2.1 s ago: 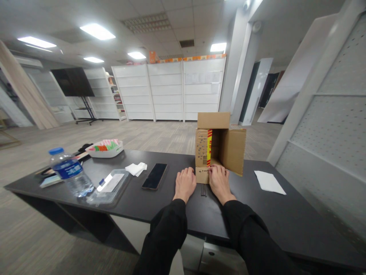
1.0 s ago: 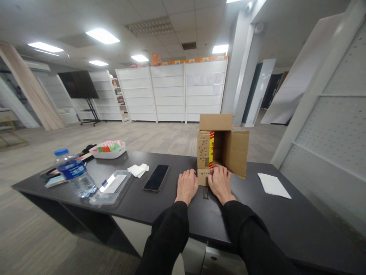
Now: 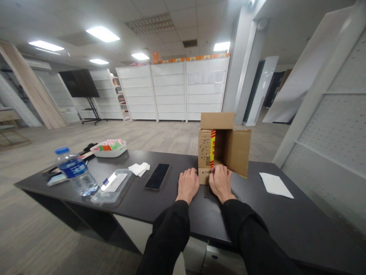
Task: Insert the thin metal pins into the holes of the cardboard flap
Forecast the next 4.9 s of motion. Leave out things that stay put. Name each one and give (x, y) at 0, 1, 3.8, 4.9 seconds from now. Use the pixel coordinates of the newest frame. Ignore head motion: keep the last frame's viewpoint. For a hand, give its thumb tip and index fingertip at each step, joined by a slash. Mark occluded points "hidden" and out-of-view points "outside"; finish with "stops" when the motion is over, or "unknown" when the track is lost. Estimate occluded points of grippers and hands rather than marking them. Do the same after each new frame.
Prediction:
thin metal pin: (212, 171) (212, 168) hidden (209, 192)

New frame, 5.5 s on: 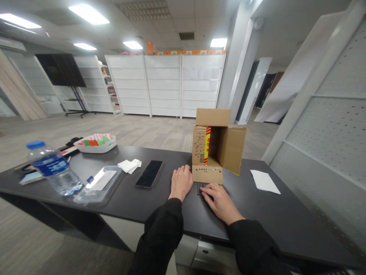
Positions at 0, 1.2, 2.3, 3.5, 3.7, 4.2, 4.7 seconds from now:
thin metal pin: (200, 189) (200, 189) hidden hidden (203, 184) (208, 170) (207, 168)
right hand: (204, 193)/(199, 190) (204, 195)/(200, 194) (202, 194)/(197, 191) (202, 193)/(198, 190) (207, 186)/(203, 183) (209, 171)/(207, 169) (208, 171)/(207, 169)

